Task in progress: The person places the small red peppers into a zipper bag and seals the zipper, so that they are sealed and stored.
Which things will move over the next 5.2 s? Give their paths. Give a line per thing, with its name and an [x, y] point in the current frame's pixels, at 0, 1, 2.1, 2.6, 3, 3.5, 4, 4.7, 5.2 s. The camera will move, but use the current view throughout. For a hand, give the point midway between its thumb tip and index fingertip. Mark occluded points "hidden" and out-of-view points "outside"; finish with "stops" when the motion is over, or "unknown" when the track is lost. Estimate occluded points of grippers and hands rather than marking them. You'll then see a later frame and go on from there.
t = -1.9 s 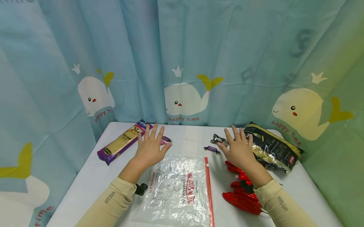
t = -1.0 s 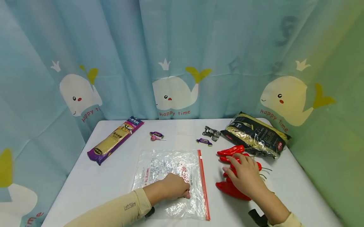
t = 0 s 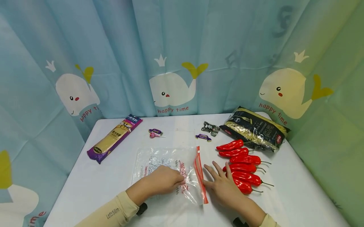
clear zipper bag with red seal: [169, 177] [167, 176] [165, 179] stops
small red pepper: [243, 187] [229, 188] [193, 183] [180, 184] [179, 185] [176, 185] [172, 192] stops
small red pepper: [247, 178] [247, 178] [247, 178] [247, 178] [247, 178] [247, 178] [247, 178] [239, 181] [212, 184]
right hand: [212, 184] [244, 190] [222, 188] [205, 182] [210, 184] [202, 183] [227, 178] [251, 185] [223, 185]

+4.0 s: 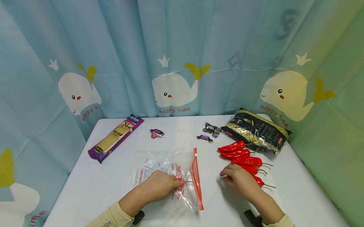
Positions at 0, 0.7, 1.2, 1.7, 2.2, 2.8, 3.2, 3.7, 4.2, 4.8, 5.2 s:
small red pepper: [256, 181] [241, 182] [215, 186] [194, 187] [194, 186] [190, 186] [178, 184] [170, 181] [166, 182] stops
small red pepper: [249, 169] [249, 169] [249, 169] [249, 169] [249, 169] [249, 169] [249, 169] [249, 169] [249, 169] [249, 169] [239, 174]
right hand: [229, 179] [252, 187] [224, 187] [203, 185] [221, 193] [221, 190] [210, 184] [203, 182] [211, 181] [246, 176] [255, 177]

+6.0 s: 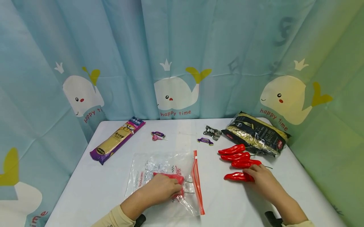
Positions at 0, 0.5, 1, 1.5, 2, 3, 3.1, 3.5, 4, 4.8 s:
small red pepper: [239, 177] [220, 179] [202, 183] [196, 184] [196, 185] [178, 187] stops
right hand: [252, 178] [231, 180] [210, 183] [211, 183] [226, 191] [203, 187] [203, 186] [221, 177] [249, 169] [259, 169]

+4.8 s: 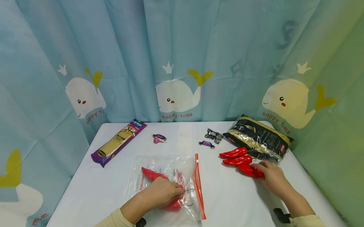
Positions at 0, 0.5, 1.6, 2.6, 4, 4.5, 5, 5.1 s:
small red pepper: [250, 170] [252, 174] [195, 182] [183, 180] [176, 176] stops
small red pepper: [238, 161] [238, 161] [238, 161] [238, 161] [236, 161] [233, 164] [212, 179] [207, 182]
right hand: [261, 173] [263, 176] [208, 182] [217, 185] [250, 161] [248, 166] [226, 179] [221, 181]

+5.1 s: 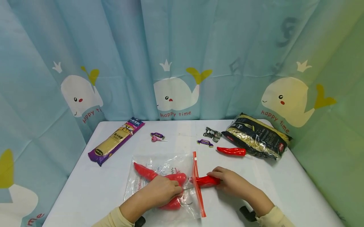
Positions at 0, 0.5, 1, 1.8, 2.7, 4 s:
small red pepper: [205, 181] [193, 184] [194, 186] [179, 186] [179, 190] [179, 190]
small red pepper: [232, 151] [232, 151] [232, 151] [232, 151] [231, 149] [191, 179]
right hand: [219, 181] [209, 183] [221, 187] [204, 185] [243, 152] [208, 178]

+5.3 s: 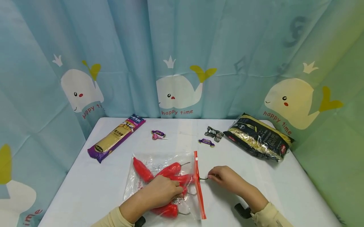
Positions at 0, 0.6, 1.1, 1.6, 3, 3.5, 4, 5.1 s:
clear zipper bag with red seal: [164, 187] [164, 187] [164, 187] [165, 189] [174, 184] [180, 158] [183, 170] [179, 172]
left hand: [187, 197] [187, 197] [188, 198] [189, 187] [197, 147] [187, 135] [192, 136] [167, 137]
right hand: [215, 177] [204, 181] [204, 181] [213, 178] [225, 172] [225, 152] [196, 137] [204, 148]

